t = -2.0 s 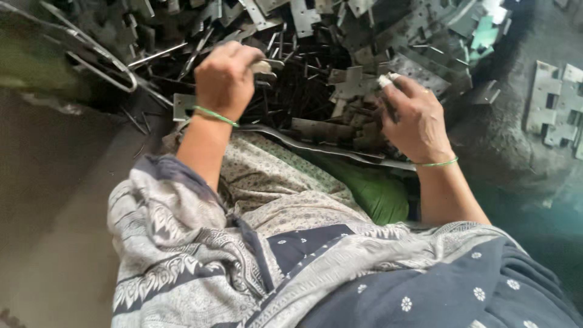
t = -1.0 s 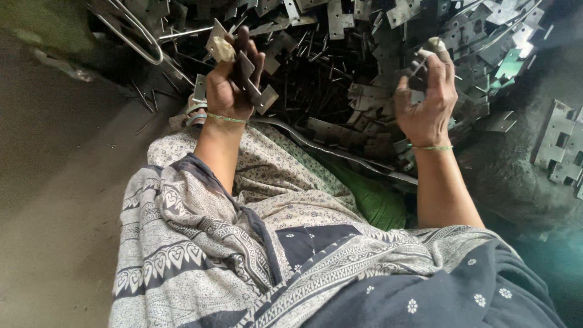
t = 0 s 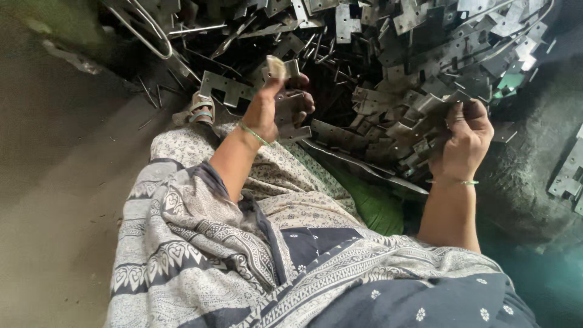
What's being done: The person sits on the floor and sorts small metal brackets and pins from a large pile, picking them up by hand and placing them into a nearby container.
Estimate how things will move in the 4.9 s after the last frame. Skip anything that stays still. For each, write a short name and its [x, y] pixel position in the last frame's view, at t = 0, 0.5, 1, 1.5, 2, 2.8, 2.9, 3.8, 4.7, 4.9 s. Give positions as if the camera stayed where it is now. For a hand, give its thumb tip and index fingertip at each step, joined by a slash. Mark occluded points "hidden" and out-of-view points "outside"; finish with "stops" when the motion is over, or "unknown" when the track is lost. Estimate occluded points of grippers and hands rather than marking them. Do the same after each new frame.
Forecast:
notched steel hinge leaf: [290, 102] [281, 83] [300, 91] [257, 88] [319, 137] outside outside outside stops
notched steel hinge leaf: [437, 108] [417, 118] [426, 127] [402, 120] [320, 148] outside outside hidden outside outside
notched steel hinge leaf: [226, 89] [226, 89] [226, 89] [226, 89] [226, 89] [236, 90] [237, 92] [236, 65] [273, 78] [240, 86]
notched steel hinge leaf: [339, 137] [339, 137] [339, 137] [339, 137] [339, 137] [339, 137] [339, 137] [325, 133] [413, 114] [388, 110]
thin steel pin: hidden hidden [288, 82] [281, 93] [331, 133] hidden hidden hidden hidden hidden
thin steel pin: hidden hidden hidden hidden hidden hidden hidden hidden [282, 94] [252, 80]
left hand: [286, 73]/[304, 84] [304, 98]/[295, 89] [285, 107]/[278, 91] [268, 79]/[268, 74] [319, 110]/[333, 107] [217, 88]/[200, 78] [213, 90]/[202, 80] [249, 76]/[240, 39] [278, 93]/[267, 84] [242, 70]/[245, 61]
right hand: [455, 103]/[453, 99] [436, 106]/[436, 105] [413, 123]/[416, 115] [409, 119]/[402, 105] [348, 153]/[334, 143] [566, 146]/outside [566, 157]/outside [337, 136]/[328, 123] [428, 114]/[427, 104] [398, 115]/[392, 99]

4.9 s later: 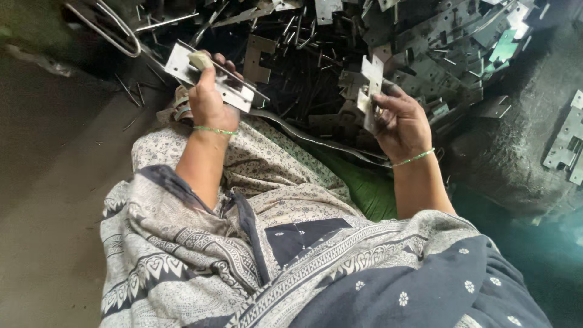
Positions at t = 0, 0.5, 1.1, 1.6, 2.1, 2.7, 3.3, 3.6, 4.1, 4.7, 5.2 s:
notched steel hinge leaf: [210, 78] [295, 113] [580, 109] [546, 109] stops
notched steel hinge leaf: [370, 91] [307, 126] outside [557, 113] stops
notched steel hinge leaf: [258, 62] [258, 62] [256, 49] [264, 57] [203, 53] [269, 82] [267, 67] [285, 98] [324, 100] outside [582, 122]
notched steel hinge leaf: hidden hidden hidden [341, 122] [348, 108] [357, 90] [375, 83] [342, 83] [339, 97] outside outside
notched steel hinge leaf: hidden hidden hidden hidden hidden hidden hidden hidden hidden [235, 36] [324, 78]
thin steel pin: [226, 71] [302, 119] hidden hidden hidden hidden hidden hidden hidden hidden hidden
thin steel pin: hidden hidden hidden hidden hidden hidden [271, 50] [295, 96] hidden hidden hidden
left hand: [214, 61]/[217, 51] [291, 90]/[305, 88] [261, 87]/[241, 53] [254, 76]/[253, 52] [216, 47]/[221, 31] [258, 79]/[260, 74] [269, 71]/[271, 69] [294, 80]/[301, 69] [276, 90]/[271, 71] [199, 38]/[213, 37] [289, 65]/[296, 61]
right hand: [381, 96]/[374, 79] [314, 143]/[305, 108] [546, 117]/[578, 94] [408, 112]/[414, 87] [326, 124]/[317, 115] [376, 88]/[382, 76] [384, 82]/[375, 70] [346, 107]/[348, 70] [350, 111]/[344, 80] [569, 123]/outside [550, 135]/[564, 116]

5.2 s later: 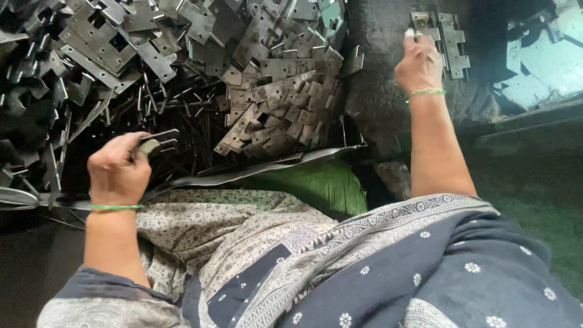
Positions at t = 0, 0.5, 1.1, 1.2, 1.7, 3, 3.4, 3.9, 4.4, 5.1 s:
notched steel hinge leaf: [421, 32] hidden hidden hidden hidden [445, 48] [445, 48] hidden hidden hidden
notched steel hinge leaf: [432, 35] hidden hidden hidden hidden [451, 50] [451, 50] hidden hidden hidden
notched steel hinge leaf: [157, 143] [151, 170] [32, 199] [23, 195] [176, 162] [190, 119] [438, 21] [413, 60] stops
notched steel hinge leaf: hidden [226, 139] [211, 147] [217, 147] [262, 89] [202, 108] [446, 25] [426, 59] stops
notched steel hinge leaf: hidden hidden hidden hidden hidden hidden [54, 144] [24, 135] [26, 161] [171, 142]
notched steel hinge leaf: hidden hidden hidden hidden [210, 147] [210, 147] [210, 147] [210, 147] [198, 142] [249, 138]
left hand: [140, 140]/[143, 133] [148, 140]/[150, 145] [35, 162]/[46, 146] [77, 148]/[77, 135] [186, 145]/[189, 139] [142, 171]/[101, 143] [69, 193]/[50, 175] [6, 162]/[4, 153] [58, 154]/[49, 136] [164, 154]/[157, 145]
right hand: [410, 54]/[409, 33] [269, 113]/[256, 99] [225, 143]/[208, 135] [228, 145]/[220, 143] [279, 69]/[268, 69] [255, 110]/[240, 81] [431, 44]/[444, 8] [297, 99]/[276, 85] [218, 145]/[198, 130] [241, 124]/[244, 111]

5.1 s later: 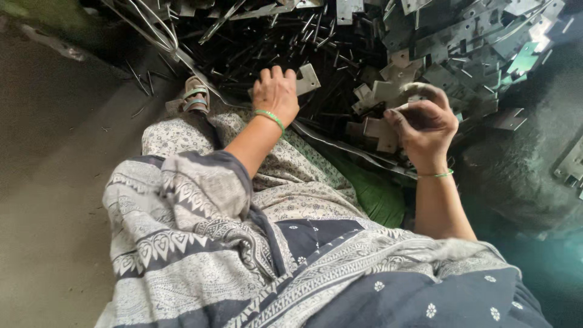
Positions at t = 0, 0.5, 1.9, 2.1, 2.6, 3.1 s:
notched steel hinge leaf: [296, 82] [209, 71] outside [567, 142] stops
notched steel hinge leaf: [387, 123] [364, 91] outside [575, 147] stops
notched steel hinge leaf: hidden hidden [217, 27] [250, 43] [247, 31] [261, 53]
notched steel hinge leaf: hidden hidden hidden [368, 96] [368, 96] [368, 83]
left hand: [285, 89]/[285, 77] [217, 58]/[218, 52] [208, 34]/[212, 22] [252, 41]/[251, 34] [249, 65]/[240, 22] [259, 55]/[260, 47]
right hand: [392, 107]/[404, 98] [374, 93]/[369, 82] [548, 124]/[556, 115] [455, 94]/[472, 71] [386, 85]/[382, 58] [384, 91]/[387, 80]

